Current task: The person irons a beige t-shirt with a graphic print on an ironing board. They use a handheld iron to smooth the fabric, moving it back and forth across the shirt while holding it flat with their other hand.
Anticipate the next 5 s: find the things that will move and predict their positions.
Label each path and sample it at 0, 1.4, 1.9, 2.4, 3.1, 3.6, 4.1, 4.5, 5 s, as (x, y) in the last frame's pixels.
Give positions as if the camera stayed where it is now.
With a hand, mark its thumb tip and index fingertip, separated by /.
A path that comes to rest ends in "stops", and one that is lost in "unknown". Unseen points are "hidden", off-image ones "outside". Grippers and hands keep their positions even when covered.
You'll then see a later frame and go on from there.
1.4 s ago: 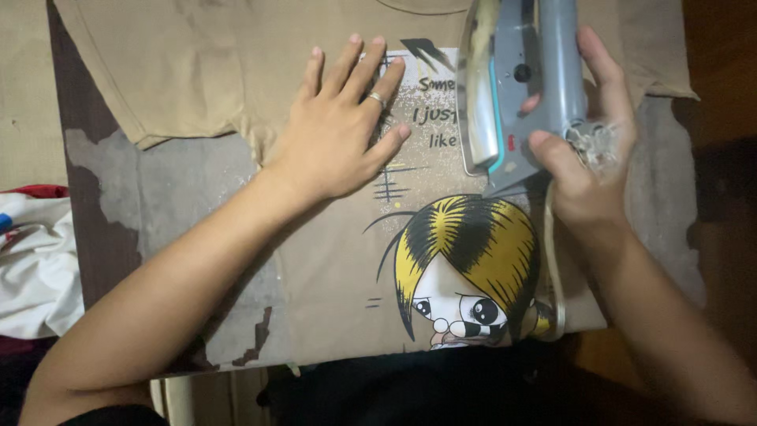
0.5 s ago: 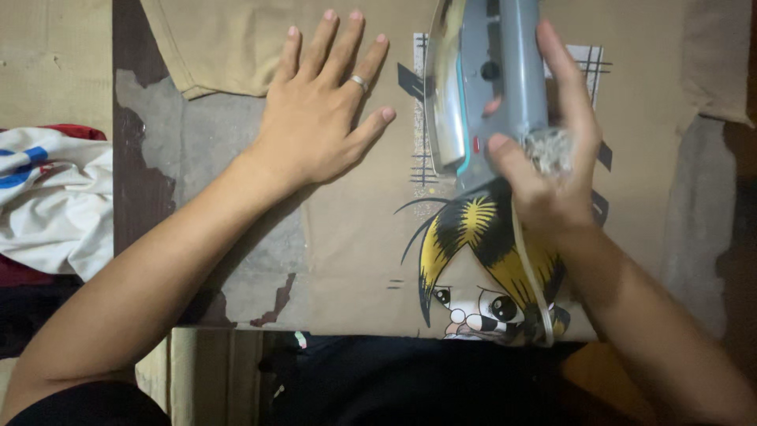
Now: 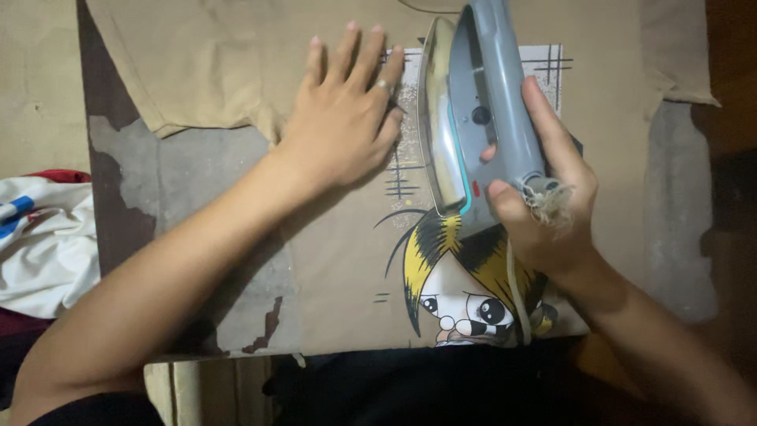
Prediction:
gray clothes iron: (483, 124) (541, 105) (558, 93) (580, 93) (616, 121) (634, 118) (625, 112) (624, 97) (633, 97)
left hand: (396, 116)/(394, 47) (483, 112)/(492, 34) (491, 109)/(504, 36) (523, 107)/(533, 32) (545, 123)/(561, 49) (545, 121)/(561, 46) (546, 121)/(561, 46) (546, 124)/(560, 50) (542, 128)/(550, 59)
right hand: (503, 186)/(532, 84) (581, 149)/(624, 61) (607, 138)/(661, 48) (632, 131)/(692, 42) (673, 151)/(745, 57) (692, 156)/outside (683, 151)/(755, 58) (681, 119)/(737, 44) (675, 170)/outside

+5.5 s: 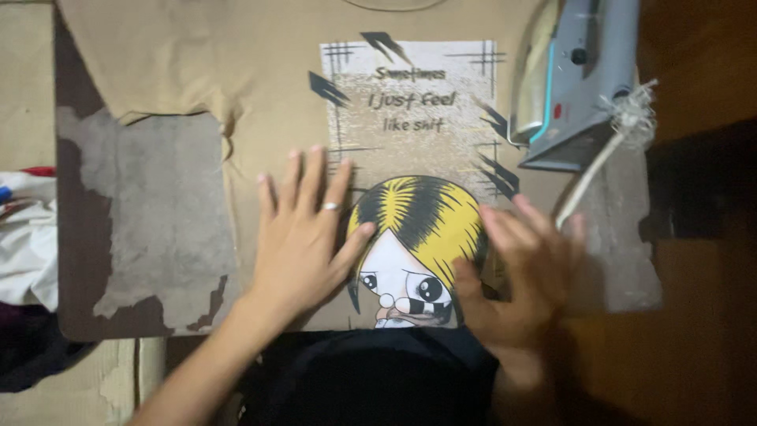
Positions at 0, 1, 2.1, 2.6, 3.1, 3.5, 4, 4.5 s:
gray clothes iron: (577, 77) (577, 77) (577, 77) (577, 77) (550, 142) (554, 190) (563, 188) (569, 186)
left hand: (373, 231)/(345, 160) (337, 254)/(298, 186) (335, 243)/(311, 191) (428, 249)/(418, 193) (490, 241)/(485, 187) (491, 243)/(488, 186) (495, 246)/(492, 191) (495, 244)/(493, 190)
right hand: (454, 264)/(484, 215) (348, 259)/(366, 189) (341, 253)/(349, 193) (519, 195)/(573, 152) (597, 146)/(655, 112) (571, 228)/(611, 183) (576, 226)/(622, 187) (585, 226)/(630, 188)

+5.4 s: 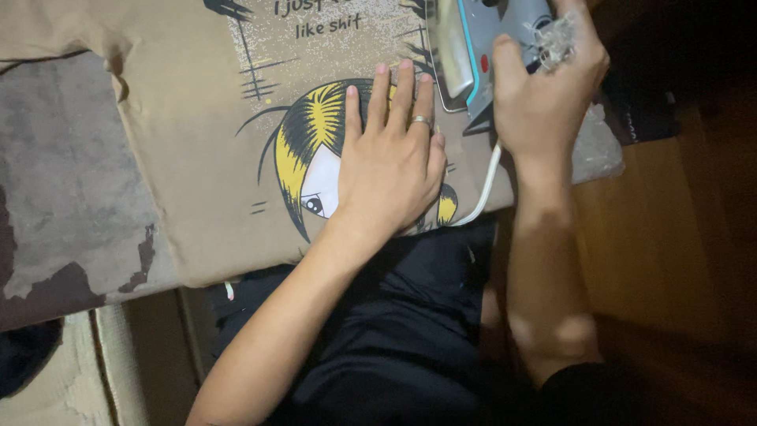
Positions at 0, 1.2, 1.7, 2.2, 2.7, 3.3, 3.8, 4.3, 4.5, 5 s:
gray clothes iron: (485, 41) (430, 55) (409, 52) (370, 52) (330, 55) (290, 50) stops
left hand: (438, 141)/(421, 81) (338, 132)/(300, 76) (337, 135)/(297, 75) (272, 135)/(225, 78) (249, 63)/(221, 12) (223, 106)/(175, 44) (149, 47)/outside outside outside outside
right hand: (509, 42)/(526, 0) (452, 81)/(462, 5) (420, 88)/(433, 9) (375, 75)/outside (312, 90)/(313, 3) (260, 100)/(267, 2) outside outside outside outside

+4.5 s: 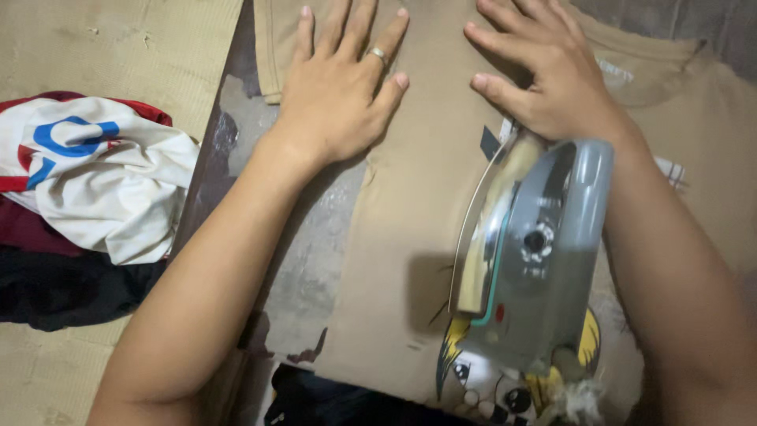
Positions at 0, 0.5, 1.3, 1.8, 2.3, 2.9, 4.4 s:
gray clothes iron: (535, 248) (535, 248) (535, 248) (535, 248) (487, 218) (446, 230) (446, 230)
left hand: (401, 79)/(397, 11) (449, 118)/(448, 47) (451, 129)/(448, 58) (416, 253)/(416, 192) (378, 260)/(385, 208) outside (494, 423)/(519, 391)
right hand: (473, 82)/(471, 29) (474, 78)/(470, 23) (516, 45)/(513, 14) (616, 299)/(614, 227) (473, 336)/(545, 228) outside/(603, 396) (510, 425)/(536, 387)

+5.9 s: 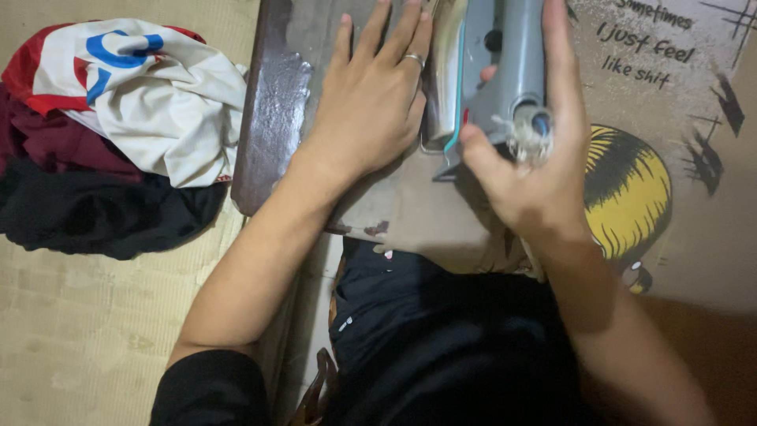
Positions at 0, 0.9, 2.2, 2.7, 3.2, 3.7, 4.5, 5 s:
gray clothes iron: (487, 69) (490, 58) (558, 76) (559, 77) (570, 80) (589, 83) (623, 94) (640, 102)
left hand: (415, 96)/(420, 16) (421, 91)/(426, 14) (422, 90)/(434, 18) (486, 102)/(513, 28) (521, 77)/(540, 5) (545, 94)/(573, 19) (570, 128)/(601, 49) (568, 130)/(597, 54)
right hand: (471, 135)/(561, 9) (480, 105)/outside (565, 130)/(686, 13) (584, 126)/(700, 17) (600, 124)/(697, 36) (640, 140)/(735, 47) (690, 133)/(730, 87) (706, 141)/outside

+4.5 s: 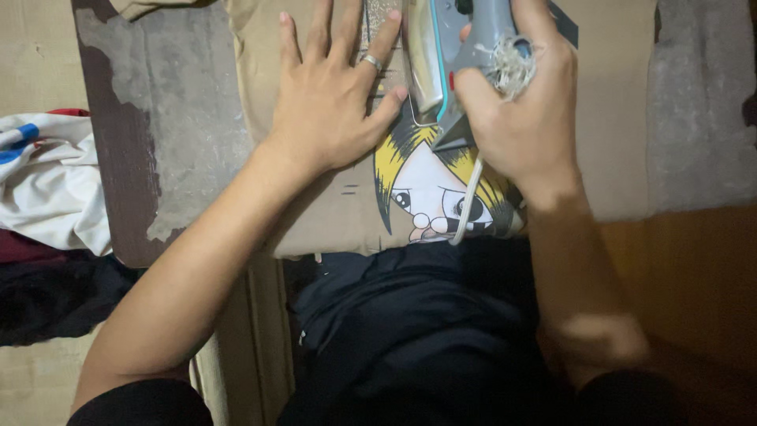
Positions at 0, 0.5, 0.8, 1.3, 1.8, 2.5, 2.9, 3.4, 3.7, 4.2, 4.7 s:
gray clothes iron: (466, 41) (494, 41) (517, 55) (540, 55) (563, 53) (593, 50) (604, 35) (612, 37) (619, 57) (641, 57) (662, 45)
left hand: (400, 93)/(394, 10) (402, 95)/(396, 15) (403, 93)/(397, 14) (449, 86)/(449, 10) (459, 86)/(469, 17) (471, 89)/(470, 17) (470, 92)/(467, 20) (469, 93)/(467, 22) (472, 88)/(471, 16) (536, 81)/(541, 10) (541, 84)/(548, 13)
right hand: (472, 67)/(476, 14) (495, 70)/(510, 2) (523, 93)/outside (545, 75)/(552, 28) (561, 71)/outside (599, 87)/outside (608, 74)/outside (620, 64)/outside (625, 104)/outside (645, 99)/outside (662, 81)/outside

